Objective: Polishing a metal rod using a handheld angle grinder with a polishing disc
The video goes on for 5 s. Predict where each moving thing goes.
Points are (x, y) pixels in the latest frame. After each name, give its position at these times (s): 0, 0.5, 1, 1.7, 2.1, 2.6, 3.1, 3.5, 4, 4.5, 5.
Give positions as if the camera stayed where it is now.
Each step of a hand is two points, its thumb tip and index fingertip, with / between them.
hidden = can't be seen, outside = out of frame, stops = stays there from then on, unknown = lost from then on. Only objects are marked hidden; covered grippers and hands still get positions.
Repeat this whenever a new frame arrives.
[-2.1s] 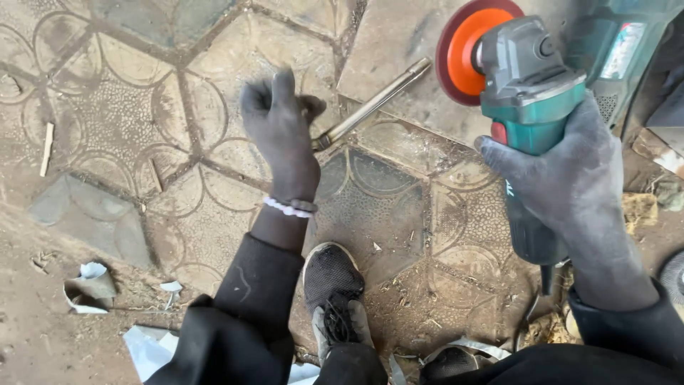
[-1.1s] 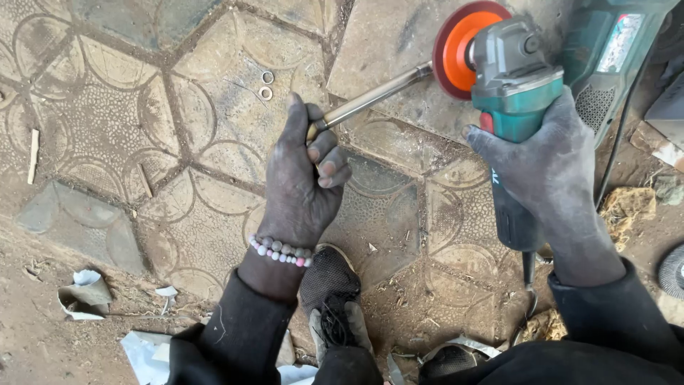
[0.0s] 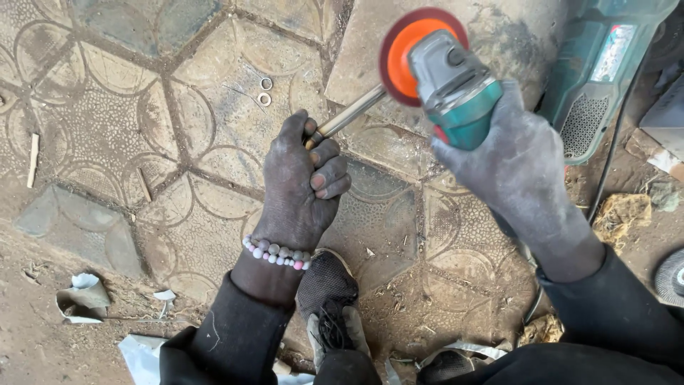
teal angle grinder with orange disc: (468, 115) (481, 96) (485, 89) (489, 85) (487, 92) (489, 97) (485, 96) (477, 107) (493, 93) (494, 97) (464, 123)
shiny metal rod with bent end: (358, 108) (364, 103) (370, 97) (373, 100) (371, 101) (376, 98) (377, 96) (365, 100) (369, 103) (373, 103) (366, 110)
left hand: (304, 110)/(312, 127) (312, 108)/(317, 130) (313, 100)/(323, 128) (315, 99)/(317, 135) (315, 95)/(324, 131) (324, 103)/(323, 132) (326, 92)/(323, 130) (312, 134)/(320, 145) (307, 114)/(315, 133) (320, 110)/(315, 140) (325, 116)/(329, 136)
right hand: (434, 135)/(498, 88) (455, 119)/(523, 78) (455, 109)/(521, 68) (451, 118)/(511, 73) (452, 116)/(518, 75) (457, 125)/(523, 89) (448, 124)/(515, 90) (441, 127)/(499, 83) (457, 122)/(519, 80) (460, 123)/(525, 84) (441, 145)/(506, 74)

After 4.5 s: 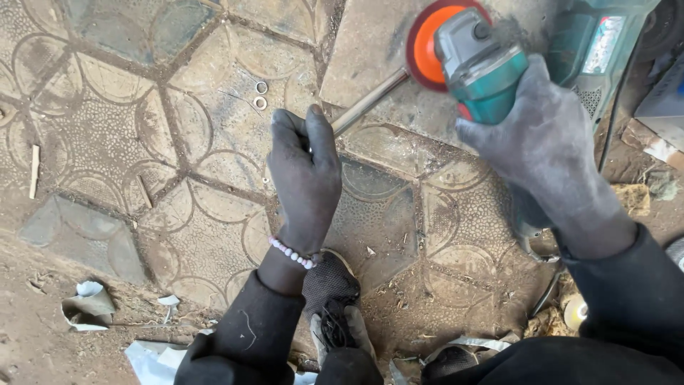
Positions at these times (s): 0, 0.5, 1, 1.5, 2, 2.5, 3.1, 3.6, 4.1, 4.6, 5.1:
teal angle grinder with orange disc: (488, 92) (459, 119) (470, 100) (475, 99) (443, 127) (428, 137) (467, 101) (482, 84) (452, 115) (450, 114) (459, 107)
shiny metal rod with bent end: (368, 102) (360, 109) (358, 97) (354, 95) (347, 104) (330, 116) (359, 100) (364, 100) (350, 109) (348, 106) (352, 100)
left hand: (314, 110)/(311, 140) (320, 116)/(325, 136) (299, 104)/(302, 132) (298, 122)/(296, 136) (306, 129)/(301, 140) (299, 118)/(298, 133) (308, 108)/(316, 126) (296, 100)/(318, 130) (284, 91)/(306, 145) (281, 91)/(310, 135) (276, 81)/(297, 137)
right hand: (455, 119)/(518, 78) (437, 142)/(499, 68) (435, 130)/(500, 71) (439, 119)/(498, 80) (424, 145)/(473, 106) (410, 156)/(460, 95) (436, 126)/(480, 68) (451, 120)/(501, 59) (423, 148)/(467, 95) (418, 146)/(465, 90) (429, 138)/(477, 83)

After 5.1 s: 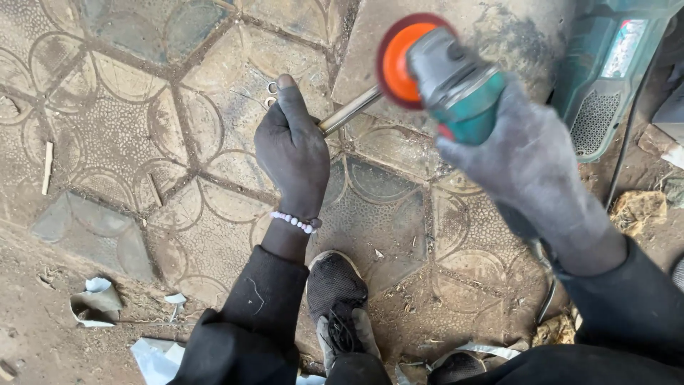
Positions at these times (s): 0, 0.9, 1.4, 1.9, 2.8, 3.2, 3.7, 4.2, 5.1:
teal angle grinder with orange disc: (470, 110) (455, 111) (476, 96) (498, 90) (449, 147) (471, 126) (432, 164) (437, 146) (448, 137)
shiny metal rod with bent end: (363, 102) (357, 113) (370, 105) (369, 88) (354, 129) (365, 119) (342, 143) (351, 137) (353, 127)
left hand: (288, 82)/(307, 138) (286, 95)/(321, 136) (286, 104)/(318, 141) (314, 97)/(310, 137) (316, 133)/(313, 155) (321, 141)/(317, 156) (323, 145)/(326, 158) (323, 146)/(324, 162) (323, 138)/(322, 153)
right hand: (440, 141)/(489, 86) (424, 142)/(472, 85) (446, 128)/(490, 81) (465, 123)/(521, 67) (424, 165)/(487, 115) (433, 132)/(508, 79) (409, 178)/(459, 131) (408, 164)/(454, 112) (429, 158)/(479, 108)

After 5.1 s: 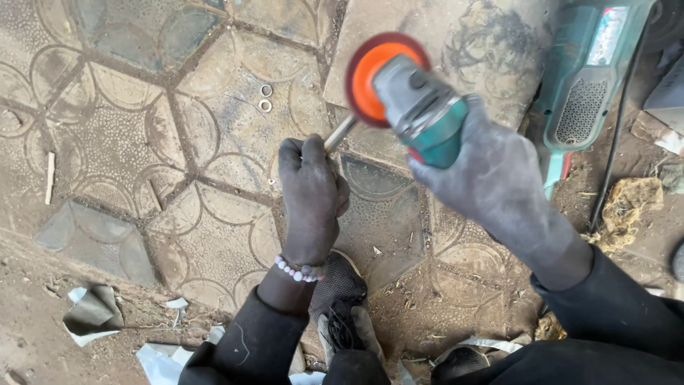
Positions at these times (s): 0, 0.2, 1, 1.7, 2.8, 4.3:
teal angle grinder with orange disc: (439, 134) (464, 98) (459, 101) (490, 91) (485, 94) (475, 96)
shiny metal rod with bent end: (345, 127) (355, 110) (345, 104) (352, 105) (354, 97) (361, 108)
left hand: (316, 139)/(316, 154) (312, 140)/(310, 152) (301, 118)/(309, 134) (296, 108)/(326, 135) (293, 117)/(306, 165) (316, 116)/(312, 158)
right hand: (422, 155)/(469, 104) (436, 128)/(482, 77) (421, 144)/(461, 90) (456, 119)/(515, 69) (453, 122)/(504, 78) (442, 138)/(483, 72)

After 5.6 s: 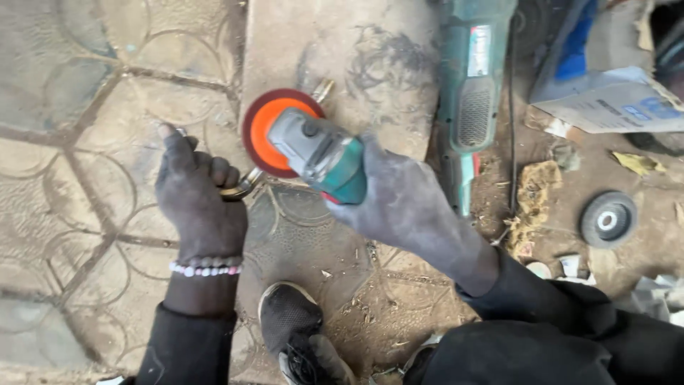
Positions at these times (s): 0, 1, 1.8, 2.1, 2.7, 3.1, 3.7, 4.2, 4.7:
teal angle grinder with orange disc: (344, 171) (385, 110) (380, 108) (359, 144) (378, 89) (363, 100) (350, 147) (402, 125) (440, 120)
shiny metal rod with bent end: (254, 176) (272, 137) (256, 136) (233, 160) (246, 137) (248, 140) (233, 166) (276, 145) (323, 168)
left hand: (169, 126)/(194, 151) (155, 125)/(189, 158) (123, 120)/(162, 146) (118, 116)/(163, 146) (145, 144)/(184, 143) (205, 157)/(224, 160) (185, 147)/(213, 153) (194, 156)/(203, 165) (349, 224)/(309, 204)
right hand: (331, 200)/(365, 139) (362, 138)/(409, 95) (357, 145)/(387, 84) (353, 175)/(379, 115) (360, 126)/(398, 59) (349, 133)/(377, 57) (332, 187)/(363, 121) (367, 153)/(403, 105) (394, 135)/(410, 106)

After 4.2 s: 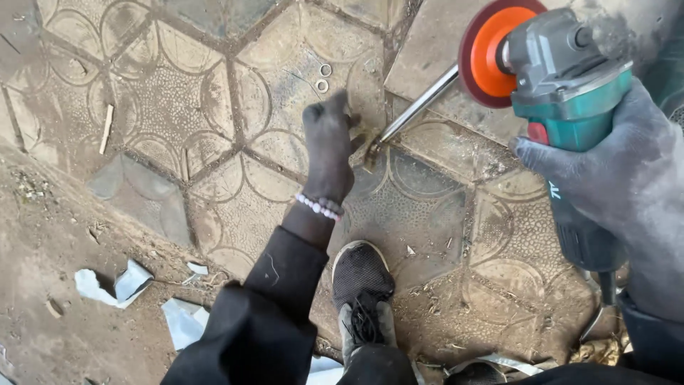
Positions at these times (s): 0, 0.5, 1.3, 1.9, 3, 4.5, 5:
teal angle grinder with orange disc: (578, 122) (638, 129) (626, 144) (595, 132) (538, 131) (559, 107) (535, 125)
shiny metal rod with bent end: (417, 106) (452, 145) (439, 154) (429, 122) (414, 133) (430, 122) (426, 127)
left hand: (341, 93)/(337, 105) (459, 209)/(421, 176) (417, 223)/(406, 213) (367, 149)/(377, 167) (372, 153)/(374, 169) (377, 143)/(375, 158) (381, 145)/(377, 156)
right hand: (522, 141)/(587, 100) (566, 130)/(599, 103) (558, 149)/(620, 90) (535, 145)/(610, 110) (499, 163)/(568, 116) (516, 131)/(596, 91) (496, 150)/(565, 108)

